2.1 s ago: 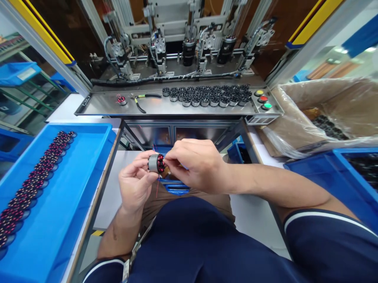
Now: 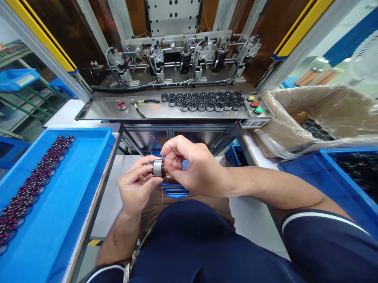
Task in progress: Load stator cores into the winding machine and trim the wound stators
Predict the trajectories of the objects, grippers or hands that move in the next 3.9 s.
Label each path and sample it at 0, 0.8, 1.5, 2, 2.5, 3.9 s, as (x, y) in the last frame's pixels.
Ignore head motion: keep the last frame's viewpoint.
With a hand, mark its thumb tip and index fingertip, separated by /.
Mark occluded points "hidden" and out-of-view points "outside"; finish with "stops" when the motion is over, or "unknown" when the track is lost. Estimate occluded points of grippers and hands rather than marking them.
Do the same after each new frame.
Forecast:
wound stator with red wire: (158, 168) (161, 173) (156, 174) (151, 174) (143, 169) (153, 173)
left hand: (161, 176)/(158, 167) (169, 184)/(157, 171) (167, 183)/(153, 173) (158, 182)/(145, 177) (137, 179)/(141, 172) (151, 184)/(149, 174)
right hand: (168, 162)/(162, 158) (157, 177)/(169, 152) (153, 173)/(169, 152) (157, 172)/(168, 155) (158, 170)/(166, 160) (167, 182)/(165, 180)

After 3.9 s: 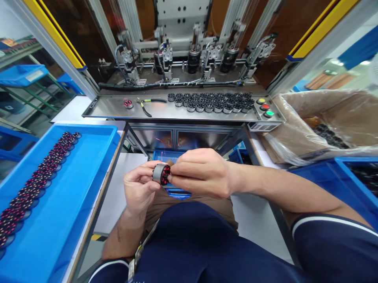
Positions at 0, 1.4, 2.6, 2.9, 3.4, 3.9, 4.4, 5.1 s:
wound stator with red wire: (161, 175) (168, 170) (164, 165) (163, 167) (163, 169) (156, 164) (159, 166) (165, 162)
left hand: (159, 186)/(156, 176) (176, 181)/(155, 173) (168, 172)/(162, 155) (171, 171)/(163, 157) (170, 174)/(163, 160) (165, 165)/(154, 154) (169, 169)/(160, 155) (159, 169)/(162, 153)
right hand: (176, 185)/(173, 182) (178, 166)/(172, 167) (182, 159)/(178, 163) (180, 162)/(178, 167) (169, 161)/(174, 166) (173, 178)/(176, 166) (170, 160)/(172, 164) (172, 152)/(177, 159)

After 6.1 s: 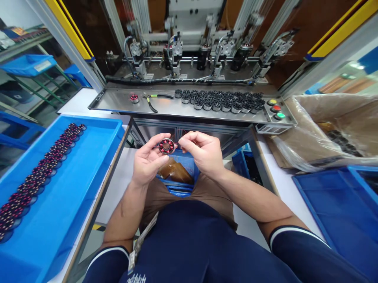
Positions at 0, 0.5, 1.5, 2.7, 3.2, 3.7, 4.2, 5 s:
wound stator with red wire: (167, 146) (165, 137) (165, 134) (167, 140) (168, 142) (172, 141) (169, 144) (170, 150)
left hand: (170, 157)/(165, 135) (170, 146)/(162, 125) (171, 143)/(162, 124) (176, 147)/(166, 128) (177, 148)/(166, 129) (178, 152)/(169, 129) (178, 149)/(169, 132) (180, 156)/(171, 136)
right hand: (178, 139)/(181, 145) (165, 154)/(167, 152) (177, 146)/(180, 149) (170, 158)/(174, 148) (177, 144)/(180, 149) (180, 142)/(182, 147) (178, 146)/(181, 149) (185, 147)/(187, 152)

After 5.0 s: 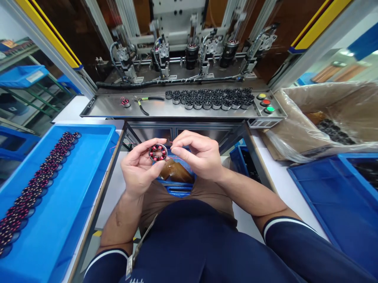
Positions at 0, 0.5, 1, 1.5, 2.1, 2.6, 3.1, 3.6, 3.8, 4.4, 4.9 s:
wound stator with red wire: (157, 153) (156, 154) (165, 159) (162, 155) (164, 151) (165, 150) (164, 153) (169, 156) (168, 154) (170, 158) (169, 160)
left hand: (168, 159)/(157, 140) (165, 159)/(155, 142) (170, 168)/(165, 148) (174, 164)/(155, 141) (170, 163)/(162, 138) (160, 156)/(163, 142) (156, 165)/(160, 155) (168, 161)/(170, 155) (171, 166)/(164, 151) (175, 166)/(166, 149) (174, 168)/(166, 150)
right hand: (171, 150)/(173, 154) (173, 164)/(173, 153) (169, 173)/(166, 169) (176, 160)/(171, 157) (174, 147)/(173, 153) (175, 145)/(175, 153) (173, 146)/(175, 155) (177, 155)/(178, 159) (179, 148)/(182, 158) (174, 148)/(178, 157) (175, 149)/(178, 157)

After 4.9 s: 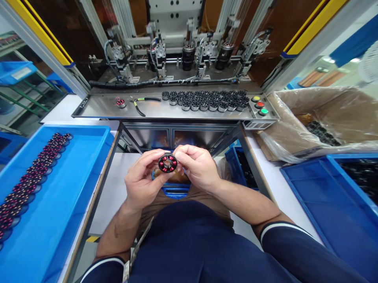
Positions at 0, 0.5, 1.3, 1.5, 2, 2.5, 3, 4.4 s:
wound stator with red wire: (168, 164) (168, 162) (170, 161) (169, 162) (169, 156) (168, 151) (168, 156) (176, 158)
left hand: (173, 172)/(164, 154) (172, 176)/(166, 163) (171, 170)/(167, 156) (157, 172)/(152, 147) (164, 168)/(156, 149) (166, 161)/(160, 142) (169, 162)/(175, 148) (172, 171)/(158, 140)
right hand: (173, 152)/(177, 160) (175, 150)/(178, 159) (179, 163)/(178, 165) (178, 157)/(180, 163) (179, 147)/(183, 156) (181, 144)/(184, 154) (178, 146)/(182, 154) (171, 172)/(173, 150)

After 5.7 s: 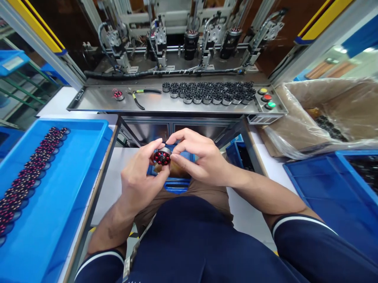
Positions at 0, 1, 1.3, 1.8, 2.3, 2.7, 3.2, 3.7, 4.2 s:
wound stator with red wire: (162, 156) (157, 161) (154, 161) (132, 169) (95, 173) (101, 172) (130, 162) (146, 161) (146, 160)
green and black wire cutters: (139, 96) (139, 96) (139, 96) (139, 96) (137, 97) (150, 94) (173, 175) (174, 180) (175, 177)
left hand: (164, 161)/(164, 137) (163, 169)/(158, 152) (160, 170)/(152, 152) (137, 173)/(128, 160) (102, 177)/(90, 167) (108, 176)/(94, 164) (137, 169)/(125, 153) (152, 166)/(143, 151) (152, 165)/(145, 150)
right hand: (170, 157)/(173, 160) (171, 164)/(165, 161) (173, 162)/(169, 164) (146, 148)/(152, 150) (136, 106)/(140, 91) (143, 86)/(146, 95) (175, 191)/(165, 170) (179, 191)/(164, 170) (180, 186)/(165, 169)

